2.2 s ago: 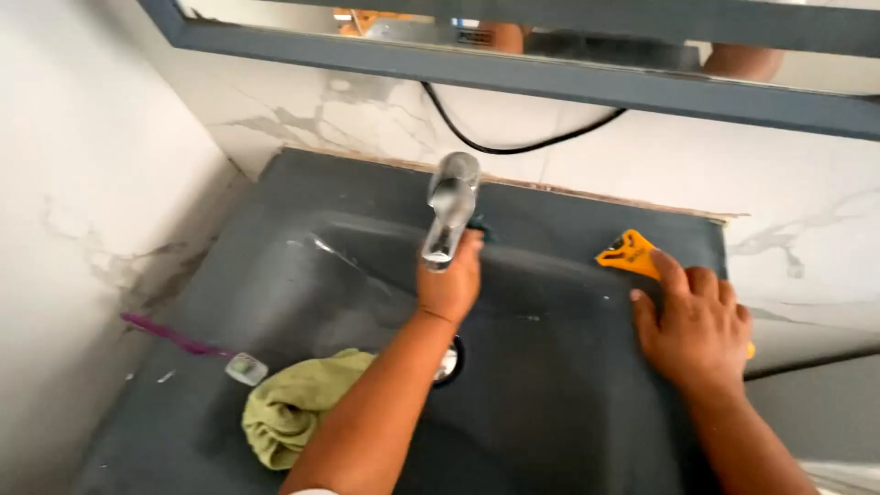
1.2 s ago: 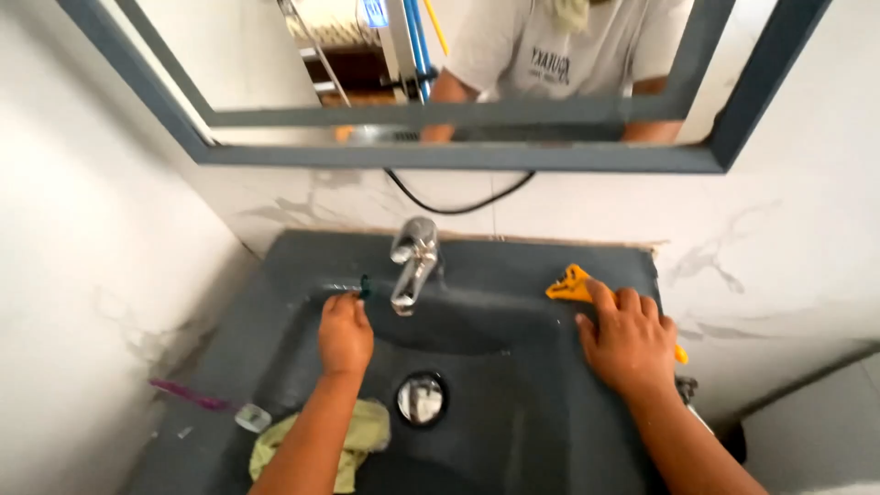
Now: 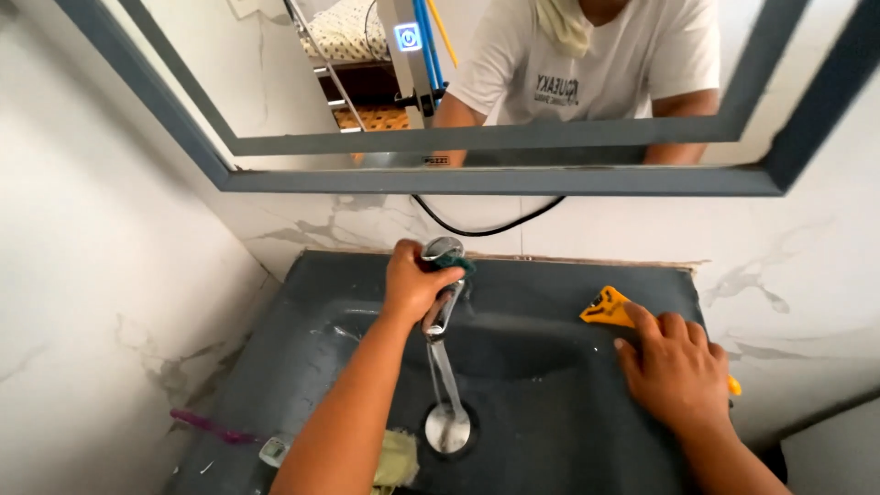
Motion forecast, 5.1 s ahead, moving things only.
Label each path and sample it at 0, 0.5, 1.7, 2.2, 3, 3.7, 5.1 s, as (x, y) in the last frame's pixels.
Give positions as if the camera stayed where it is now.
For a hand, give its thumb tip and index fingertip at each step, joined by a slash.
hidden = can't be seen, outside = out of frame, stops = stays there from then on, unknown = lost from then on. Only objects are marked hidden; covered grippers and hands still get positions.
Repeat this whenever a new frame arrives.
dark green scouring pad: (452, 263) (455, 267) (445, 278) (445, 278) (462, 285) (441, 263) (453, 279)
chrome faucet lever handle: (441, 249) (445, 250) (443, 252) (450, 250) (456, 255) (471, 258) (453, 258)
left hand: (455, 271)/(428, 263) (466, 270)/(450, 242) (458, 276)/(441, 263) (458, 275)/(455, 255) (466, 275)/(454, 260) (451, 260)/(458, 263) (455, 269)/(441, 252)
right hand: (621, 347)/(636, 305) (615, 347)/(635, 305) (619, 354)/(632, 313) (618, 358)/(637, 314) (625, 358)/(646, 312) (628, 361)/(652, 316) (618, 353)/(636, 311)

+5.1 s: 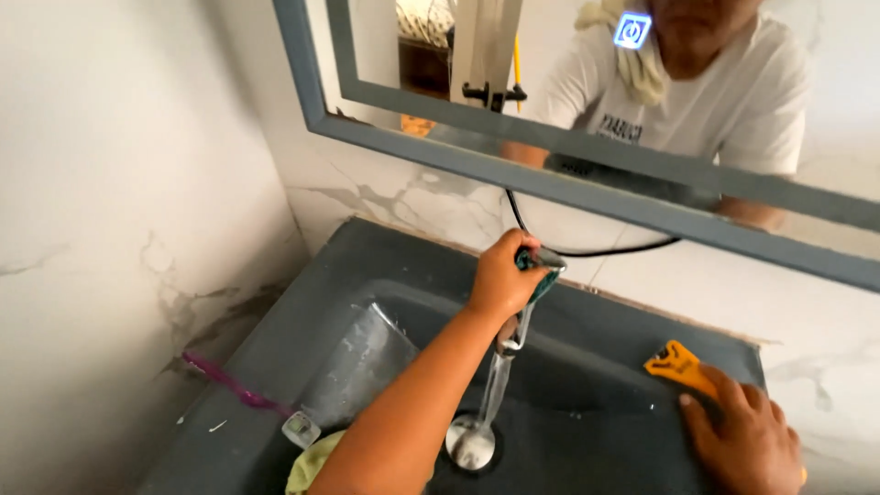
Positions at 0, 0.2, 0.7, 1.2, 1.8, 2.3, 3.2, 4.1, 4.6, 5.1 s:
dark green scouring pad: (540, 279) (535, 288) (546, 284) (544, 275) (540, 284) (533, 283) (546, 283) (499, 437) (525, 395) (577, 314)
orange plastic scraper: (703, 382) (703, 382) (606, 411) (562, 405) (562, 405) (562, 405) (562, 405) (493, 466) (499, 463) (499, 463)
left hand: (546, 269)/(537, 248) (543, 268)/(548, 246) (562, 262)/(549, 245) (567, 284)/(543, 262) (561, 264)/(570, 241) (559, 260)/(555, 234) (575, 256)/(547, 241) (509, 399)/(500, 396) (498, 386)/(489, 372) (535, 316)/(503, 298)
right hand: (682, 401)/(709, 364) (693, 408)/(718, 373) (584, 407)/(574, 360) (530, 288)/(535, 249) (525, 275)/(545, 248) (526, 269)/(545, 243) (524, 274)/(540, 244) outside (512, 386)/(502, 390) (572, 318)/(582, 303)

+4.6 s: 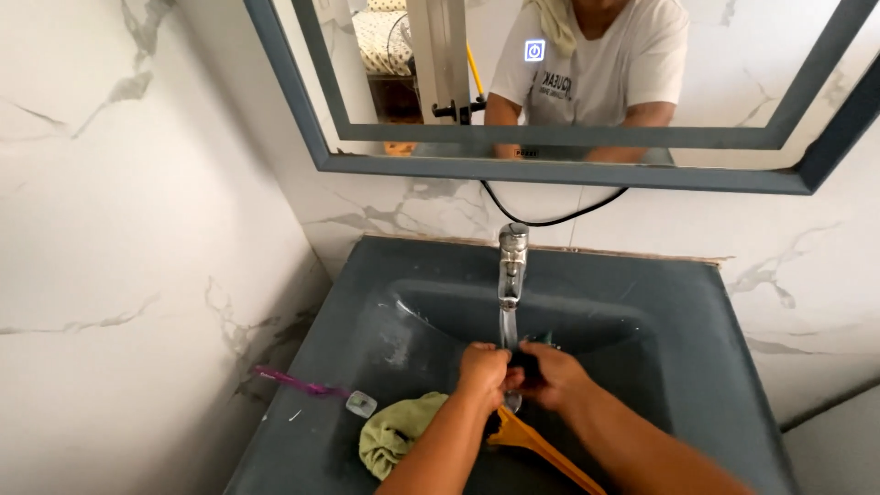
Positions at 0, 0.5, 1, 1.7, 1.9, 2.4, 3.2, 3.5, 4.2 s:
dark green scouring pad: (533, 355) (558, 272) (521, 243) (510, 244) (506, 240) (502, 237) (553, 258) (535, 261) (515, 249)
left hand: (508, 352)/(499, 344) (521, 278)/(492, 271) (503, 293)/(478, 257) stops
right hand: (521, 349)/(513, 355) (554, 276)/(561, 263) (531, 241)/(525, 234) (500, 233)/(507, 218) (487, 238)/(489, 227) (487, 228)/(494, 222) (545, 254)/(547, 239) (540, 261)/(541, 239) (515, 237)/(511, 220)

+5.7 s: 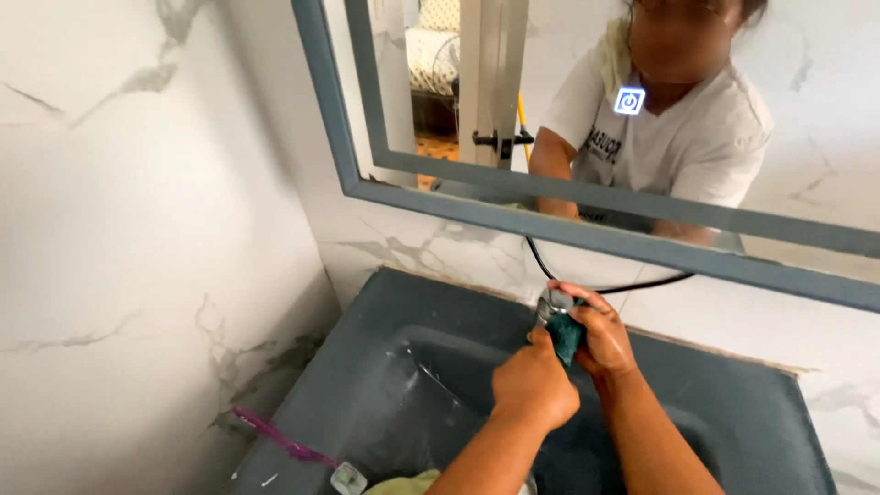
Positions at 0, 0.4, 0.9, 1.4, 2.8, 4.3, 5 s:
dark green scouring pad: (564, 337) (565, 336) (568, 346) (584, 333) (558, 314) (578, 279) (555, 291)
chrome faucet lever handle: (558, 298) (558, 299) (558, 300) (569, 301) (566, 292) (574, 281) (570, 277)
right hand: (573, 314)/(562, 288) (573, 313)/(562, 285) (566, 321)/(548, 286) (576, 317)/(593, 310) (552, 306)/(547, 280) (582, 254)/(593, 255) (562, 279)/(586, 267)

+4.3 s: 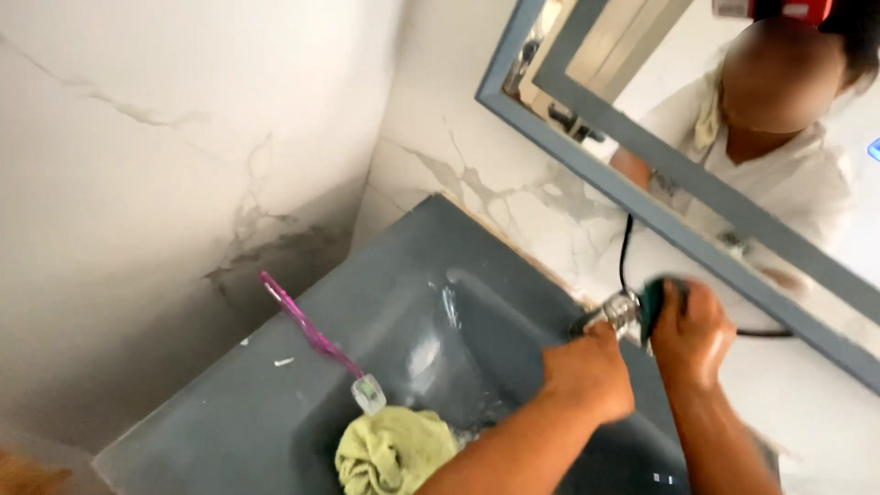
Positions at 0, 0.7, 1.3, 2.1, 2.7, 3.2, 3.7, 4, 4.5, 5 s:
dark green scouring pad: (652, 305) (621, 307) (602, 307) (633, 332) (615, 323) (614, 327) (627, 333) (607, 312) (611, 317) (607, 310)
left hand: (610, 384)/(591, 335) (619, 388)/(592, 334) (622, 401)/(592, 333) (622, 408)/(593, 346) (614, 395)/(589, 338) (621, 397)/(595, 350) (621, 397)/(592, 340) (628, 394)/(598, 344) (630, 408)/(600, 344) (630, 390)/(600, 344)
right hand: (671, 284)/(679, 290) (635, 299)/(668, 298) (608, 296)/(626, 292) (625, 331)/(632, 306) (617, 319)/(620, 292) (623, 323)/(624, 295) (630, 326)/(638, 295) (627, 294)/(648, 294) (629, 301)/(653, 302) (631, 292)/(648, 292)

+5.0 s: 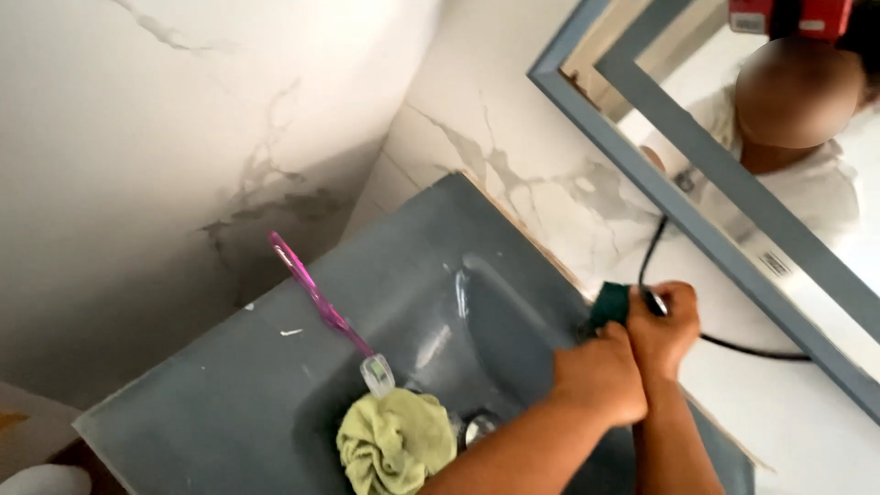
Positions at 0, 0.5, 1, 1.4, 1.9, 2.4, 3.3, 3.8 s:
dark green scouring pad: (613, 305) (622, 472) outside outside outside (571, 403) (570, 405) (564, 406)
left hand: (632, 387)/(606, 339) (617, 375)/(589, 338) (536, 344)/(529, 353) (602, 372)/(587, 358) (612, 361)/(594, 364) (611, 335)/(575, 358) (606, 342)/(569, 344) (610, 338)/(573, 344)
right hand: (640, 290)/(657, 291) (655, 448)/(657, 423) (670, 493)/(666, 473) outside/(668, 484) (653, 484)/(657, 470) (596, 383)/(603, 379) (600, 377)/(600, 371) (590, 382)/(592, 372)

